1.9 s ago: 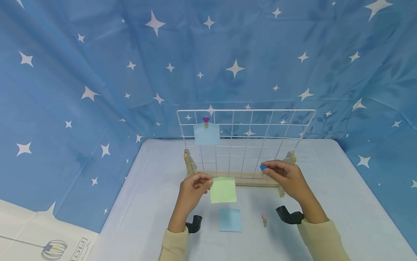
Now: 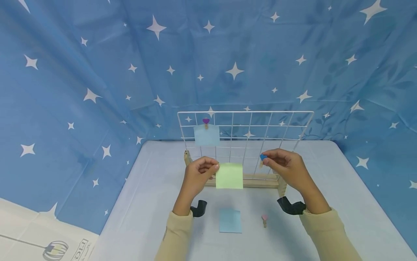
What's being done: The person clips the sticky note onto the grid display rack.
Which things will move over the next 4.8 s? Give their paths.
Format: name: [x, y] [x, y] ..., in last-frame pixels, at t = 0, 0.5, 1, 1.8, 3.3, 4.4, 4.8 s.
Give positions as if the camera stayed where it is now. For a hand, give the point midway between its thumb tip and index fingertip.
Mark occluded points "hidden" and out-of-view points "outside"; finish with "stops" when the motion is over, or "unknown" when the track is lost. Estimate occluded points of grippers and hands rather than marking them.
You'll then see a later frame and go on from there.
green sticky note: [229, 176] [231, 170] [232, 166] [236, 161] [240, 147] [241, 141] [242, 139]
blue heart clothespin: [263, 159] [263, 158] [264, 155] [263, 151] [261, 140] [260, 137] [258, 134]
left hand: [222, 166] [223, 161] [224, 156] [229, 152] [233, 137] [234, 131] [235, 130]
right hand: [267, 160] [268, 158] [268, 155] [268, 151] [267, 139] [265, 135] [264, 132]

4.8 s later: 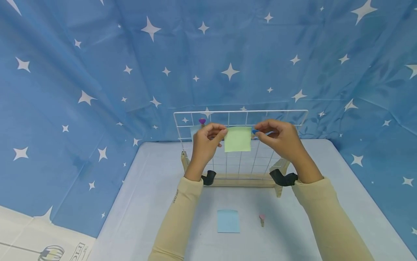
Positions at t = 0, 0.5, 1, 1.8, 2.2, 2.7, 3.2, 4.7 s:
blue heart clothespin: [253, 133] [249, 130] [246, 125] [238, 124] stops
left hand: [230, 130] [231, 128] [231, 127] [230, 127] [230, 126] [229, 128] [227, 132] [228, 153]
right hand: [259, 131] [256, 128] [253, 124] [244, 120] [246, 121] [251, 126] [251, 134] [263, 151]

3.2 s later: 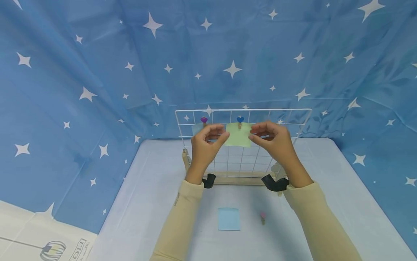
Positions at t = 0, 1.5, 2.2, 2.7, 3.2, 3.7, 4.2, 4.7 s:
left hand: [230, 131] [230, 152] [228, 161] [227, 167] [228, 174] [228, 180] [227, 187] [227, 193]
right hand: [254, 133] [266, 150] [269, 161] [271, 167] [272, 173] [273, 179] [273, 187] [273, 192]

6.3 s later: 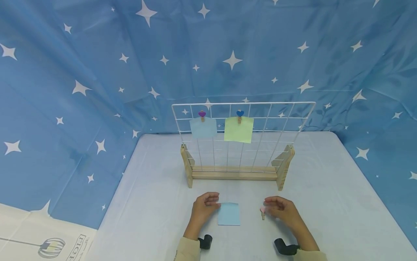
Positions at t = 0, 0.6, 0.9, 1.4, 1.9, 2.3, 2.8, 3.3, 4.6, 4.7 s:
light blue sticky note: [229, 214] [230, 216] [229, 214] [225, 214] [228, 210] [227, 208] [230, 205] [232, 205] [237, 203] [238, 202]
pink heart clothespin: [263, 212] [263, 214] [263, 215] [264, 213] [268, 207] [271, 205] [274, 203] [277, 202] [278, 195] [278, 194]
left hand: [223, 201] [223, 206] [222, 205] [219, 204] [221, 202] [221, 200] [223, 196] [225, 195] [230, 193] [231, 192]
right hand: [270, 207] [265, 212] [266, 213] [269, 211] [272, 207] [274, 205] [277, 201] [280, 199] [281, 194] [281, 193]

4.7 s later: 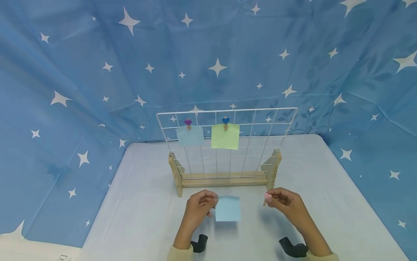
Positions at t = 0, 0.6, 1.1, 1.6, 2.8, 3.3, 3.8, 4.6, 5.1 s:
light blue sticky note: [228, 209] [231, 201] [232, 198] [233, 194] [239, 185] [241, 181] [244, 176] [249, 169] [251, 167]
pink heart clothespin: [267, 199] [271, 192] [272, 189] [274, 186] [276, 174] [277, 171] [277, 166] [279, 163] [280, 161]
left hand: [221, 199] [224, 191] [224, 188] [225, 184] [230, 175] [233, 170] [235, 166] [240, 159] [242, 156]
right hand: [271, 198] [274, 192] [275, 188] [277, 183] [279, 172] [280, 170] [281, 165] [281, 161] [283, 159]

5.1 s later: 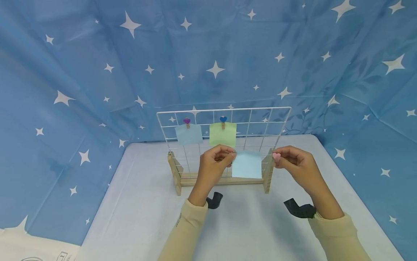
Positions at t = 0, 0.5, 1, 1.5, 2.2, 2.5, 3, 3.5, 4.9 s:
light blue sticky note: [247, 165] [249, 163] [250, 160] [252, 156] [253, 152] [255, 149] [256, 145] [258, 141] [260, 135]
pink heart clothespin: [276, 158] [276, 156] [276, 153] [277, 149] [277, 144] [277, 141] [275, 138] [277, 136] [272, 129]
left hand: [239, 154] [240, 152] [243, 149] [244, 145] [246, 141] [247, 139] [248, 135] [250, 132] [253, 125]
right hand: [278, 156] [279, 152] [279, 150] [280, 146] [279, 142] [279, 138] [279, 135] [280, 131] [277, 125]

